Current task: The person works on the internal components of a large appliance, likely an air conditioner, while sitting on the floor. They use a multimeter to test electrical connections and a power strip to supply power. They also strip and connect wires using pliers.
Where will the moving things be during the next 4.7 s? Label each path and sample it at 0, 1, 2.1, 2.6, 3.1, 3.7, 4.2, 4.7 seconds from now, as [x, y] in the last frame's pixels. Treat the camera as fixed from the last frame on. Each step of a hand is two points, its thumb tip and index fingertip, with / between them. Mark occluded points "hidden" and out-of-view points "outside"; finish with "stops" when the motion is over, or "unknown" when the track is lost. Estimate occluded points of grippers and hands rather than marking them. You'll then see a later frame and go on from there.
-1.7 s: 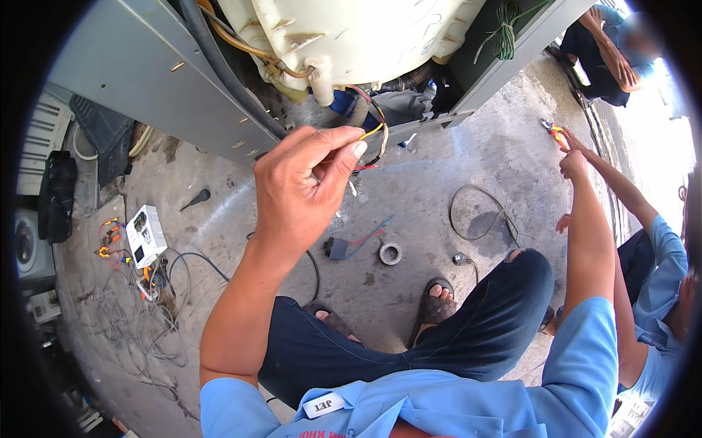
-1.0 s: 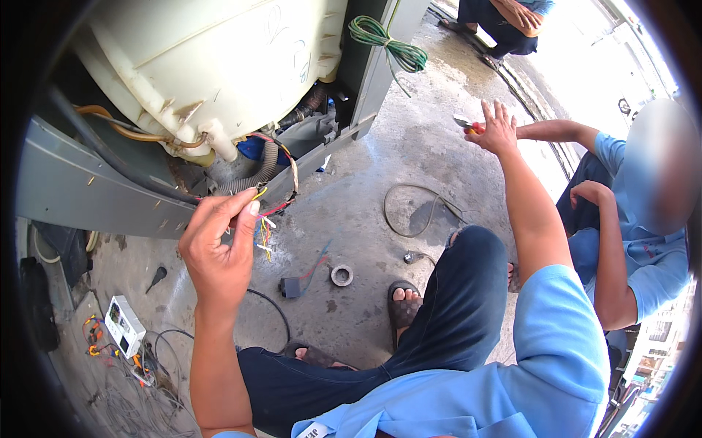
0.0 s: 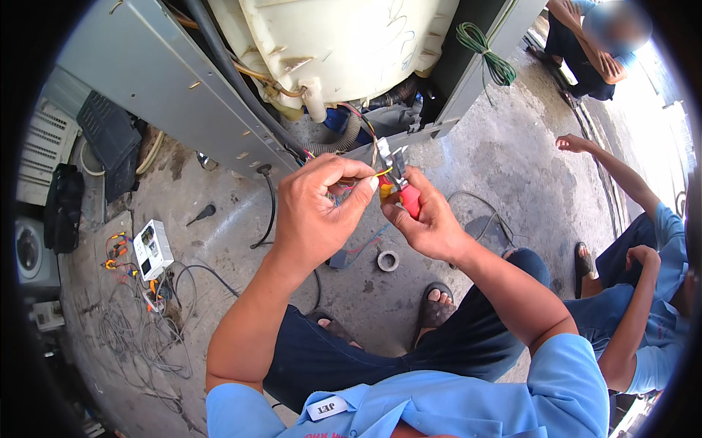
red and yellow pliers: [399, 186] [400, 185] [373, 207] [425, 173] [398, 193] [400, 194] [395, 192] [397, 180]
multicolored wire harness with gray sleeve: [320, 171] [328, 163] [348, 175] [315, 157] [324, 163] [336, 175] [342, 182] [363, 163]
left hand: [368, 179]/[366, 174] [388, 182]/[379, 180] [340, 162]/[326, 166] [363, 190]/[369, 170] [384, 187]/[375, 172] [380, 183]/[381, 171] [383, 192]/[377, 186] [408, 187]/[374, 187]
right hand: [390, 208]/[388, 176] [393, 192]/[405, 166] [353, 227]/[359, 221] [397, 194]/[401, 179] [386, 203]/[399, 190] [379, 209]/[394, 182] [382, 201]/[402, 185] [389, 194]/[400, 182]

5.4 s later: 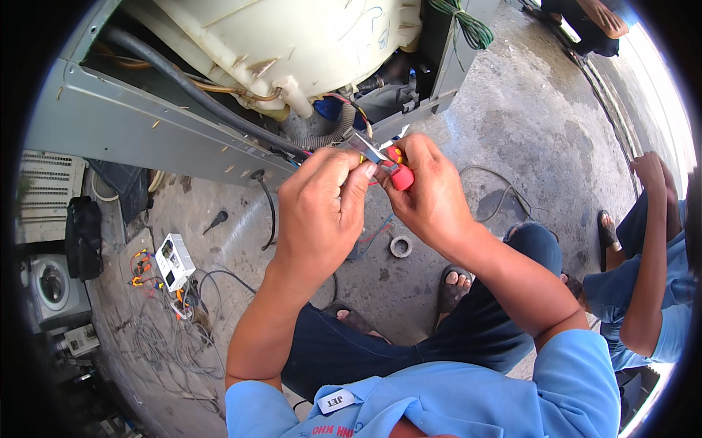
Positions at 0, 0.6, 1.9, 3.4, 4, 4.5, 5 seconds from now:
red and yellow pliers: [392, 165] [381, 169] [389, 183] [463, 132] [353, 214] [395, 173] [372, 202]
multicolored wire harness with gray sleeve: [320, 160] [344, 159] [314, 174] [288, 171] [289, 182] [323, 183] [311, 185]
left hand: [366, 169]/[361, 165] [382, 169]/[346, 186] [346, 174]/[351, 182] [325, 162]/[286, 190] [240, 148]/[260, 168] [300, 177]/[308, 148] [305, 193]/[321, 174]
right hand: [384, 174]/[404, 156] [373, 188]/[382, 177] [371, 194]/[392, 169] [444, 109]/[427, 132] [328, 243]/[330, 228] [356, 188]/[363, 179] [352, 221]/[350, 217]

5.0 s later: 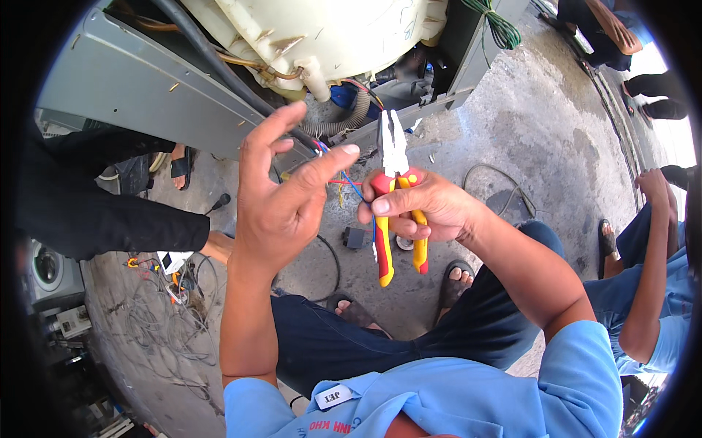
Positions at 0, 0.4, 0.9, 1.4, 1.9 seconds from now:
red and yellow pliers: [397, 186] [419, 160] [428, 155] [411, 165] [453, 138]
multicolored wire harness with gray sleeve: [335, 164] [349, 143] [326, 141] [322, 151] [310, 136]
left hand: [329, 172]/[351, 152] [373, 229]/[388, 211] [379, 185]/[373, 178] [386, 174]/[384, 159] [358, 161]/[361, 138]
right hand: [377, 204]/[371, 200] [401, 171]/[386, 171] [398, 166]/[404, 162] [392, 176]/[407, 160] [446, 111]/[436, 123]

